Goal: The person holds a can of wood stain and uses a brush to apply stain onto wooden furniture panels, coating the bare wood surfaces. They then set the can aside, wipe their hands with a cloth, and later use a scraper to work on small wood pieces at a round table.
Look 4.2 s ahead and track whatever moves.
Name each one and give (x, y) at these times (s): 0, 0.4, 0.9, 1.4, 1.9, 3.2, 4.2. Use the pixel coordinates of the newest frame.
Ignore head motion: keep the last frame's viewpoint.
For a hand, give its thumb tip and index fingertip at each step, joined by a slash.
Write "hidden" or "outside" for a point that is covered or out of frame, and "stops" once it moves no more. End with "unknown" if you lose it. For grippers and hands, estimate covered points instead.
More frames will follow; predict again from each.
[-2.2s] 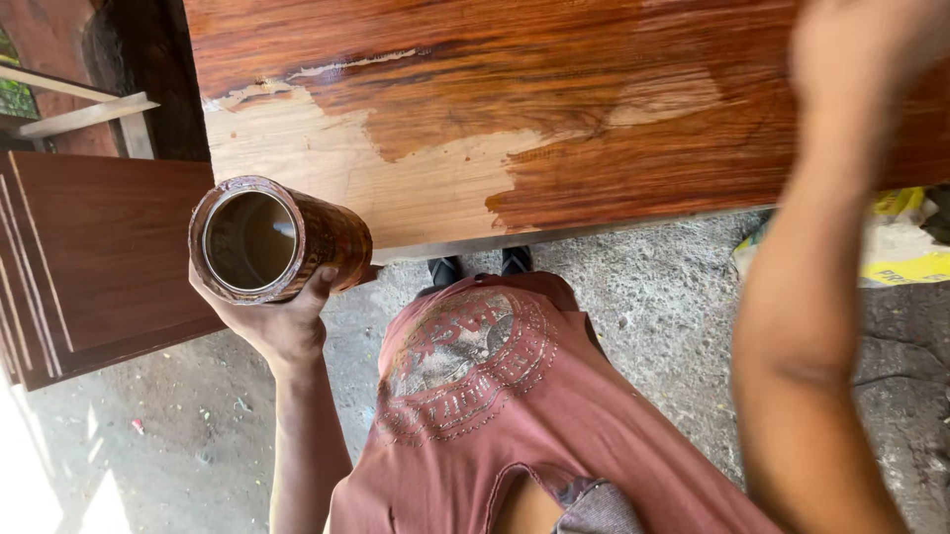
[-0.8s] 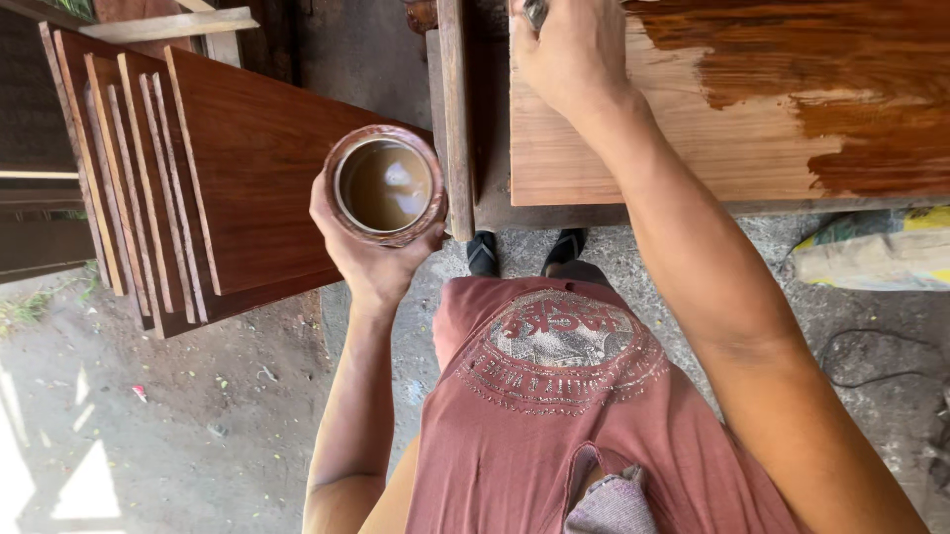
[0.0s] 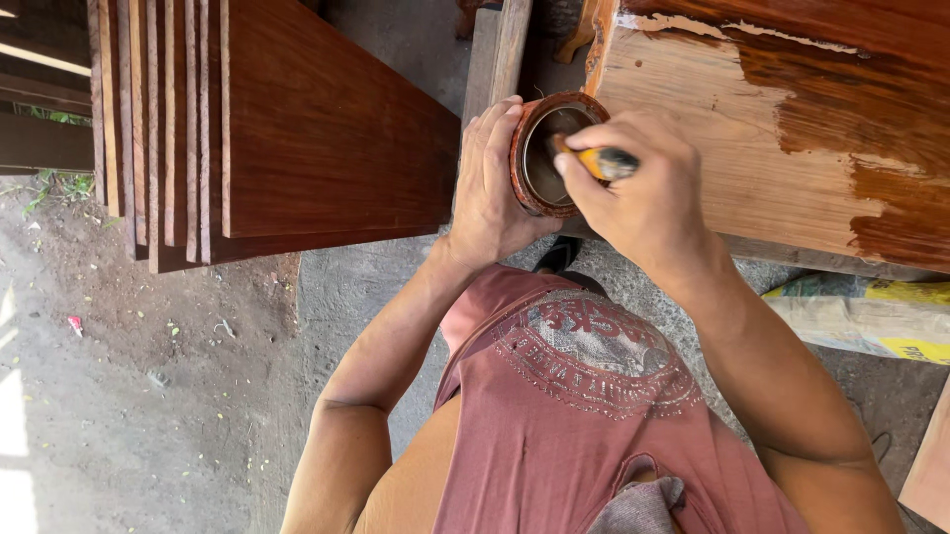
can of wood stain: (558, 154) (566, 138) (498, 136) (473, 144) (493, 135) (459, 152) (479, 132)
yellow-handled paintbrush: (594, 159) (725, 180) (791, 209) (886, 248) (943, 297) hidden (651, 163)
left hand: (562, 203)/(515, 109) (567, 192)/(518, 90) (532, 186)/(457, 94) (511, 201)/(425, 114) (527, 196)/(453, 101) (498, 201)/(415, 117) (513, 185)/(438, 94)
right hand: (568, 154)/(580, 142) (710, 170)/(722, 172) (770, 190)/(775, 196) (841, 228)/(835, 229) (899, 278)/(896, 275) unknown

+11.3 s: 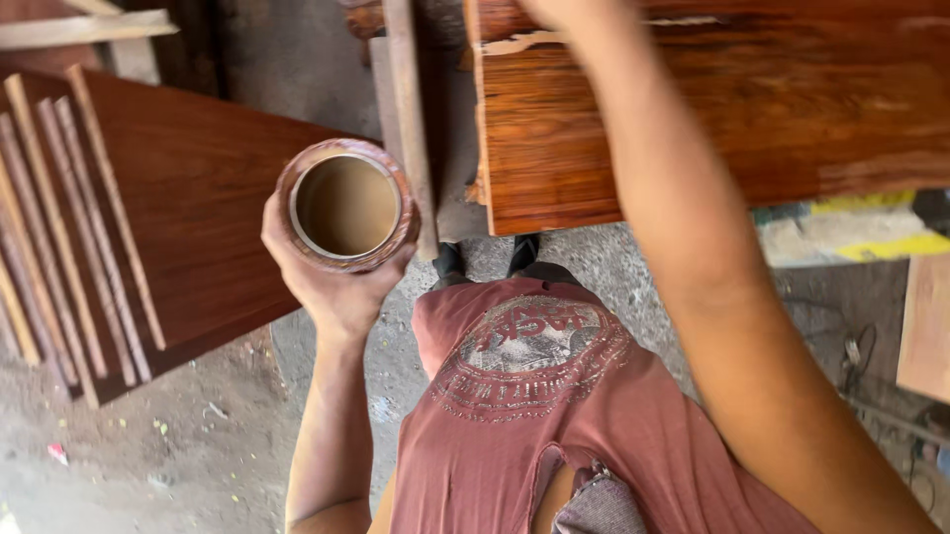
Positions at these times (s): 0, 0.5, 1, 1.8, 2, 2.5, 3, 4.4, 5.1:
can of wood stain: (346, 205) (407, 227) (641, 301) (917, 277) (941, 265) outside outside (919, 54) (922, 56)
yellow-handled paintbrush: hidden (848, 153) (877, 275) (906, 399) (948, 398) outside outside outside outside
round metal can lid: hidden hidden hidden hidden hidden hidden (892, 112) (892, 112) (915, 105)
left hand: (409, 239)/(287, 191) (452, 272)/(320, 196) (637, 336)/(546, 238) (862, 321)/(874, 217) (890, 311)/(909, 214) (947, 290)/outside outside (906, 72)/(896, 27) (909, 127)/(921, 77)

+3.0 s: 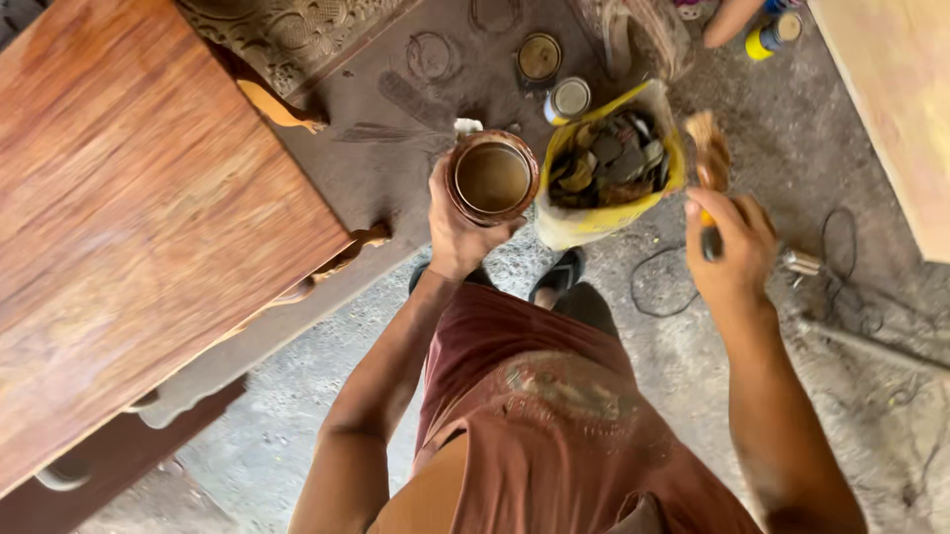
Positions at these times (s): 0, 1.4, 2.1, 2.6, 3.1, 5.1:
can of wood stain: (491, 178) outside outside outside outside hidden
yellow-handled paintbrush: (708, 185) (654, 12) outside outside outside hidden
round metal can lid: (539, 56) (539, 56) (541, 43) outside hidden hidden
pale sandpaper scrap: (468, 128) (468, 128) (468, 128) (468, 128) hidden (471, 154)
left hand: (522, 224)/(452, 155) (524, 6)/outside (565, 63)/(533, 6) outside unknown
right hand: (688, 209)/(689, 198) (625, 59)/(629, 23) (624, 41)/(627, 9) (623, 17)/outside (610, 17)/outside unknown

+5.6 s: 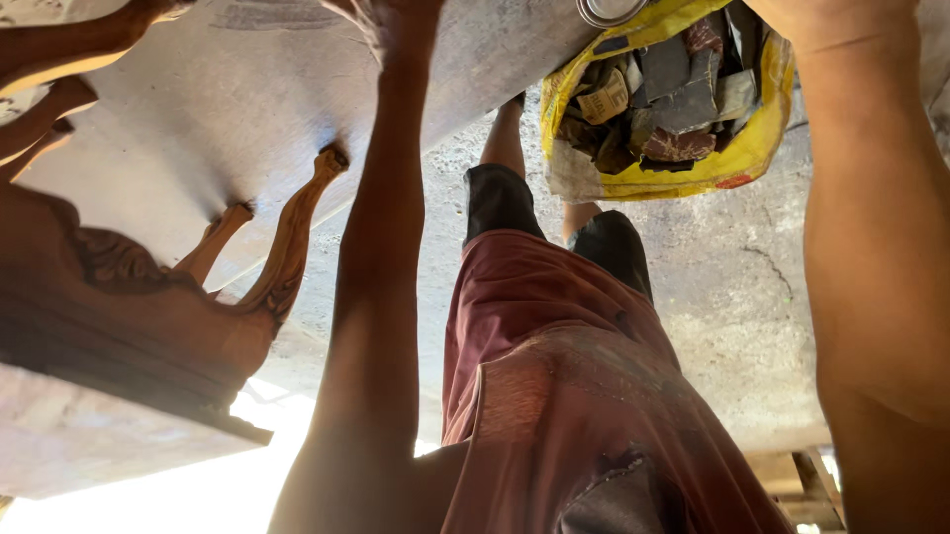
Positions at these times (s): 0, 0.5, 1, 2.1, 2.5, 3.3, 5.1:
yellow sack of used sandpaper: (665, 98) (640, 128) (675, 137) (630, 103) (611, 100) (593, 246) (406, 322)

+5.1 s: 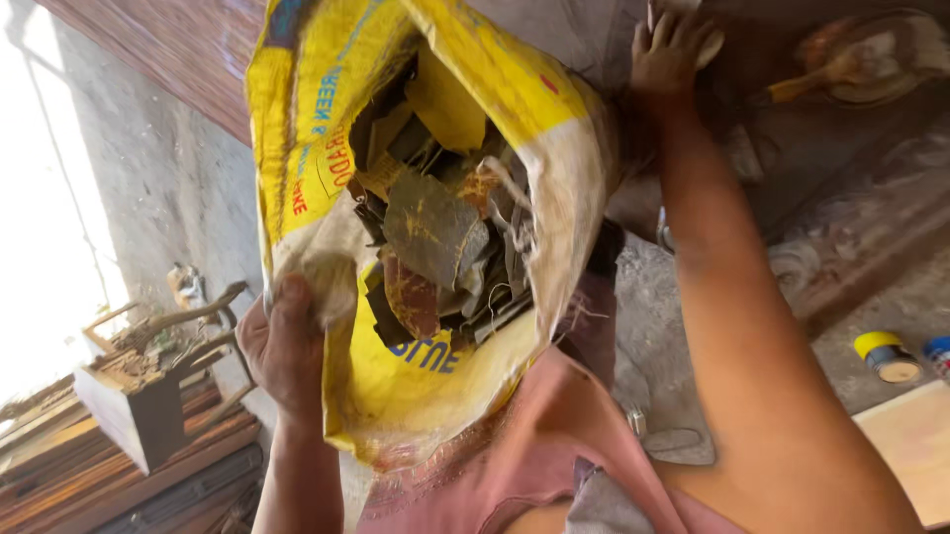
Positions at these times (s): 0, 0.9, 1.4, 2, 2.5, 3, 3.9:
yellow sack of used sandpaper: (430, 230) outside outside outside outside outside (358, 96)
blue cloth: hidden hidden hidden (4, 75) (165, 379) (108, 398) (198, 268)
left hand: (289, 278)/(318, 300) outside (637, 171)/(641, 77) (19, 65)/outside (28, 409)/(18, 386) (54, 367)/(99, 341) (193, 248)/(145, 214)
right hand: (613, 27)/outside outside unknown

